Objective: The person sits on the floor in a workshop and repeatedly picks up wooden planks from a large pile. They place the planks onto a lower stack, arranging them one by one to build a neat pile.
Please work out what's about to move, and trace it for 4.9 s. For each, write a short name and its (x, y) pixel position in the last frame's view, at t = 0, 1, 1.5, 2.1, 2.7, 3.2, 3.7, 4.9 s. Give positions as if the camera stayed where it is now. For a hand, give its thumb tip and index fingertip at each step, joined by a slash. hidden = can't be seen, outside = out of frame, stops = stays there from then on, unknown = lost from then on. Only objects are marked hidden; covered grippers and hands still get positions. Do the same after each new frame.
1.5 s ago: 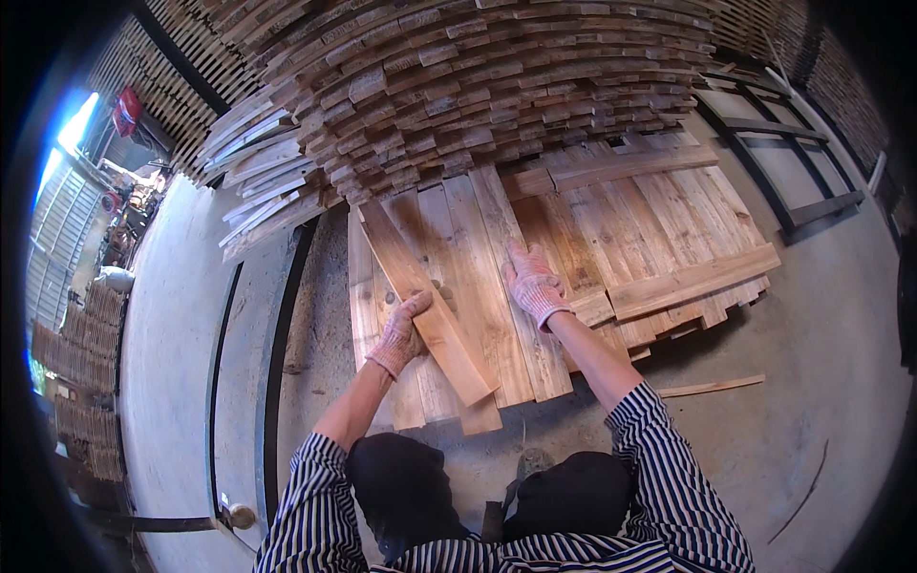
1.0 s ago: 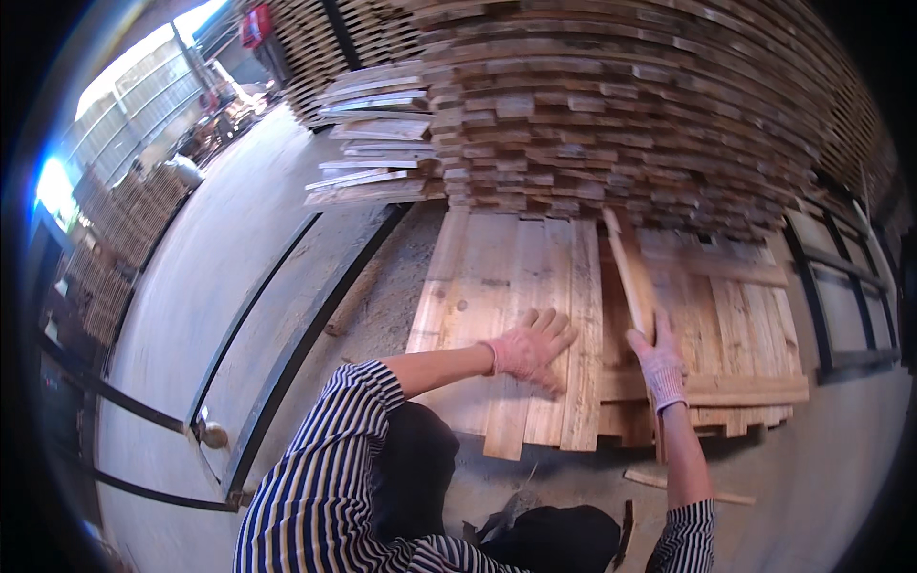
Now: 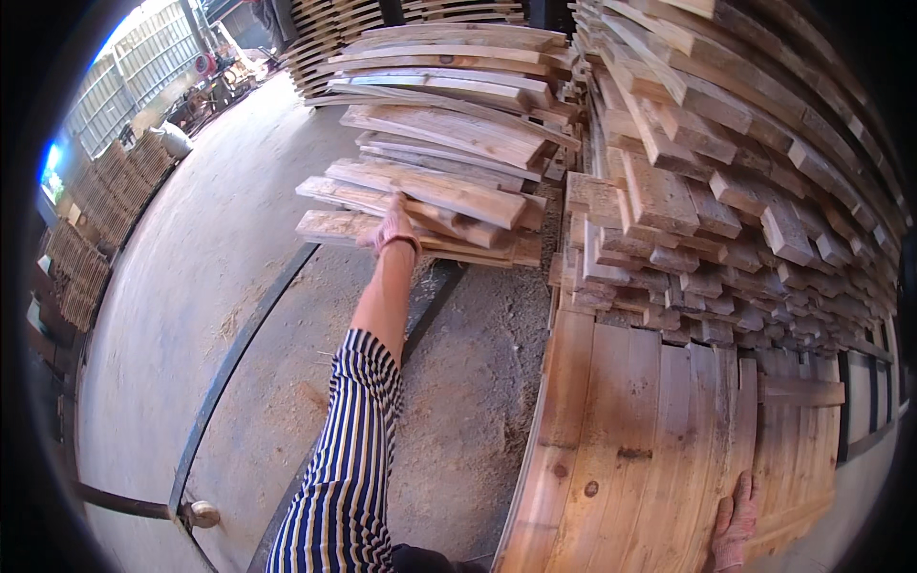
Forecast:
small bunch of wooden planks: (415, 201) (417, 418) (498, 535) (793, 393) (692, 505) (681, 514) (739, 515) (758, 506)
left hand: (404, 190)/(375, 228) (386, 385)/(402, 380) (397, 484)/(462, 420) (766, 484)/(777, 414) (720, 459)/(718, 461) (719, 446)/(711, 448) (758, 472)/(754, 459) (787, 457)/(770, 456)
right hand: (731, 504)/(753, 476) (401, 394)/(430, 374) outside/(509, 494) (722, 518)/(798, 424) (755, 488)/(782, 445) (766, 458)/(775, 440) (772, 514)/(793, 466) (790, 491)/(804, 455)

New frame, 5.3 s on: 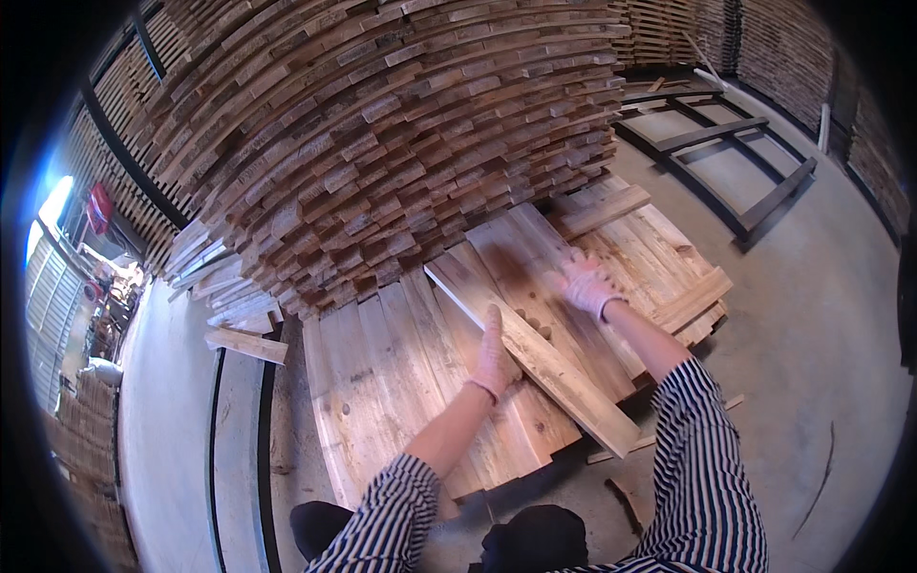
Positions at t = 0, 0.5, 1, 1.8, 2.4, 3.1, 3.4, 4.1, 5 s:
small bunch of wooden planks: (530, 355) (614, 278) (597, 260) hidden hidden hidden hidden hidden hidden
narrow wooden plank: (246, 344) (246, 344) (246, 344) (243, 366) (238, 368) (205, 409) (178, 337) hidden hidden
bunch of pale wooden planks: (246, 311) (246, 311) (246, 311) (232, 328) (236, 340) (198, 380) (182, 301) (488, 348) (549, 336)
left hand: (500, 303)/(531, 313) (592, 397)/(572, 326) (308, 320)/(277, 318) (248, 363)/(245, 366) (241, 368)/(242, 365) (200, 394)/(223, 361) (239, 359)/(250, 324) (451, 300)/(477, 295) (518, 292)/(531, 295)
right hand: (551, 289)/(558, 266) (611, 275)/(617, 255) (601, 275)/(607, 253) (268, 329)/(258, 297) (255, 348)/(262, 320) (221, 416)/(235, 385) (243, 373)/(224, 291) (542, 319)/(548, 268) (595, 268)/(602, 251)

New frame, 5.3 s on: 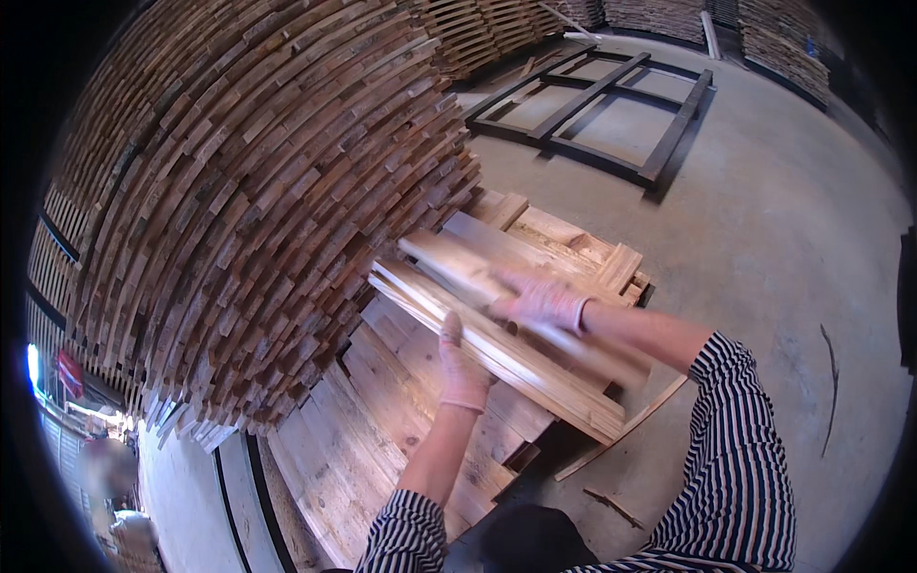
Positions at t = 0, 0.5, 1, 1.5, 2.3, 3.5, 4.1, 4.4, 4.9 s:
bunch of pale wooden planks: (494, 351) (522, 349) (523, 350) (515, 349) (671, 401) (351, 382) stops
tan wooden plank: hidden hidden hidden hidden hidden (221, 432) (234, 426) (224, 469) (227, 480)
left hand: (459, 312)/(492, 305) (486, 314)/(519, 310) (474, 303)/(507, 298) (471, 315)/(500, 305) (518, 373)/(491, 331) (281, 477)/(284, 476) (251, 403)/(258, 396) (251, 467)/(255, 463) (255, 480)/(261, 473)
right hand: (508, 303)/(504, 266) (545, 235)/(549, 229) (551, 266)/(549, 238) (551, 217)/(546, 207) (667, 367)/(686, 350) (345, 419)/(326, 406) (340, 475)/(324, 455) (298, 457)/(275, 451) (224, 394)/(220, 389)

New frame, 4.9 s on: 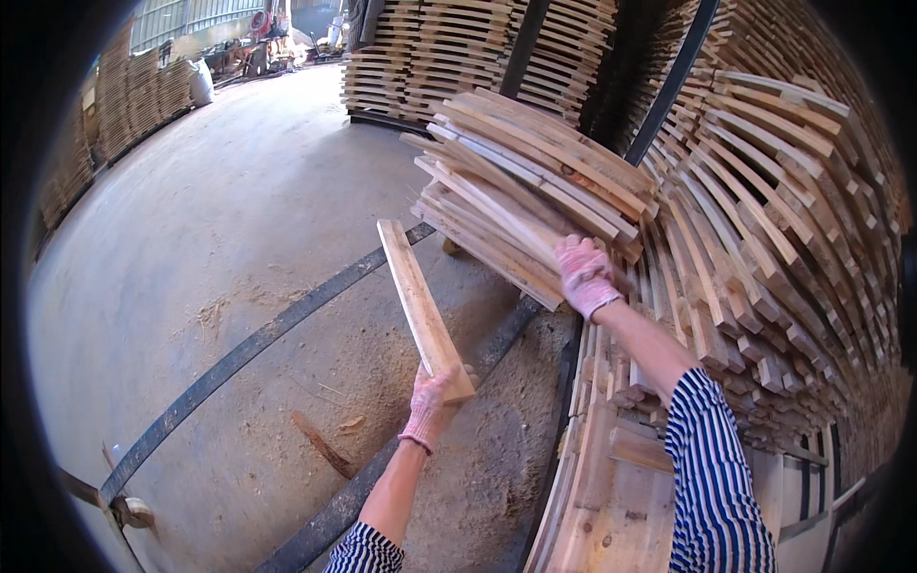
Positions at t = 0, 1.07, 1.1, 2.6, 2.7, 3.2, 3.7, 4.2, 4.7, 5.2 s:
tan wooden plank: (424, 308) (516, 556) (530, 552) (598, 571) (602, 570) outside stops
bunch of tan wooden planks: (502, 212) (558, 532) (582, 532) (735, 567) (738, 566) (750, 569) stops
tan wooden plank: hidden hidden hidden outside outside (677, 537) (720, 504) (737, 471) (740, 466) (744, 464)
thick bunch of wooden planks: hidden hidden hidden hidden hidden hidden hidden hidden (550, 340) (411, 322)
left hand: (450, 362)/(448, 353) (513, 517)/(522, 477) (542, 519)/(551, 477) outside outside/(619, 572) (682, 568)/(687, 529) (658, 468)/(661, 425) (646, 462)/(650, 426) (597, 438)/(599, 389) (391, 324)/(370, 328)
right hand: (568, 264)/(567, 252) outside/(570, 515) outside/(599, 514) (733, 568)/(729, 553) (735, 566)/(733, 552) (716, 557)/(741, 518) (727, 519)/(731, 487) (745, 486)/(745, 458) (745, 480)/(750, 461) (575, 458)/(585, 409)

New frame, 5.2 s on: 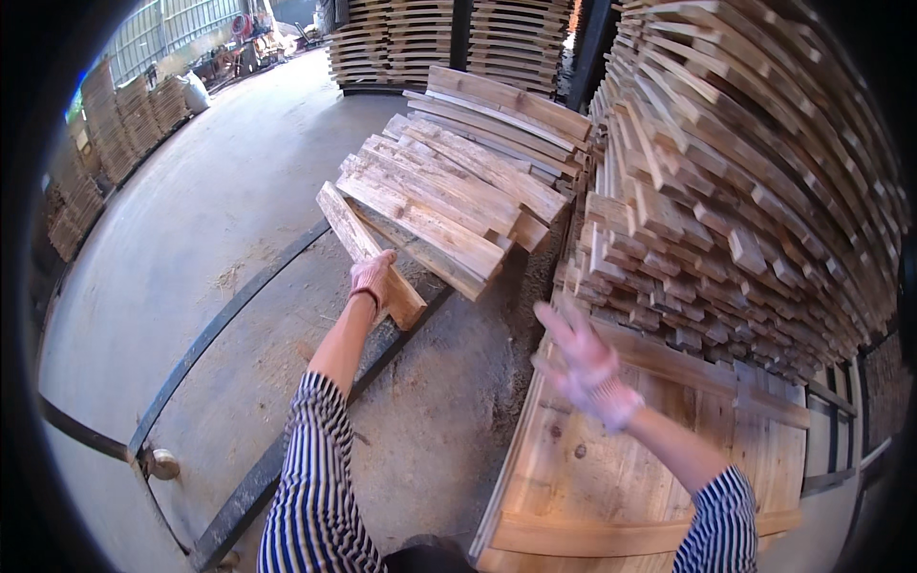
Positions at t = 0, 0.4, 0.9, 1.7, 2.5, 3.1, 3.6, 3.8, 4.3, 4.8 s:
thick bunch of wooden planks: (408, 244) (407, 223) (405, 220) (373, 377) (694, 244) (731, 442) (631, 496) (619, 489) (589, 471) (580, 455)
left hand: (396, 250)/(382, 258) (391, 237)/(410, 233) (383, 244)/(422, 235) (342, 356)/(384, 366) (615, 391)/(616, 321) (680, 461)/(673, 430) (631, 472)/(611, 461) (599, 455)/(552, 416) (548, 448)/(518, 399) (557, 438)/(537, 382)
right hand: (552, 357)/(556, 302) (461, 220)/(494, 180) (415, 261)/(443, 215) (372, 366)/(409, 337) (705, 378)/(699, 285) (727, 469)/(736, 402) (735, 470)/(767, 438) (635, 491)/(680, 440) (638, 452)/(655, 427) (602, 444)/(634, 408)

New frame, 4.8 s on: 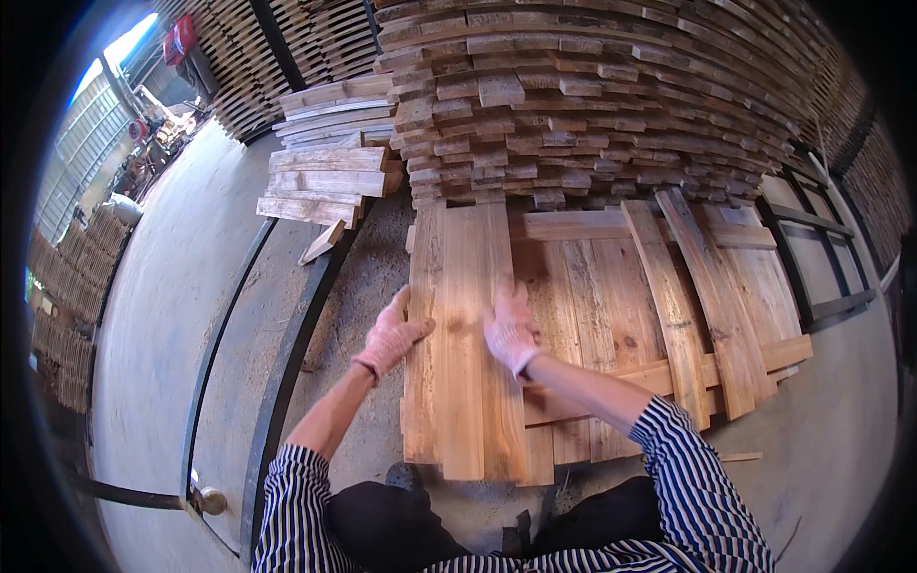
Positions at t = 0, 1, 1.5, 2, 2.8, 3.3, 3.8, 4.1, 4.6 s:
narrow golden wooden plank: (673, 308) (532, 334) (530, 329) (530, 329) (530, 329) (530, 329) hidden hidden hidden
dark-streaked wooden plank: (716, 298) (716, 298) (712, 305) (577, 340) (566, 323) (566, 323) hidden hidden hidden
brown wooden plank: (742, 304) (742, 304) (742, 304) (742, 304) (602, 320) (592, 300) hidden hidden hidden
short pale wooden plank: (322, 241) (322, 241) (322, 241) (322, 241) (322, 241) (305, 251) (309, 161) (321, 141) (352, 183)
wide bunch of wooden planks: (322, 186) (322, 186) (322, 186) (322, 186) (322, 186) (322, 186) (322, 186) (322, 187) (327, 208)
left hand: (433, 329)/(407, 292) (429, 319)/(410, 320) (432, 321)/(432, 328) (428, 318)/(428, 329) (433, 315)/(441, 327) (320, 239)/(338, 237) (341, 222)/(334, 224) (332, 190)/(314, 225) (304, 215)/(313, 214)
right hand: (480, 320)/(500, 279) (516, 312)/(540, 280) (683, 293)/(699, 266) (561, 305)/(579, 282) (579, 297)/(600, 270) (572, 302)/(579, 258) (358, 212)/(350, 162) (365, 170)/(352, 131) (378, 221)/(380, 172)

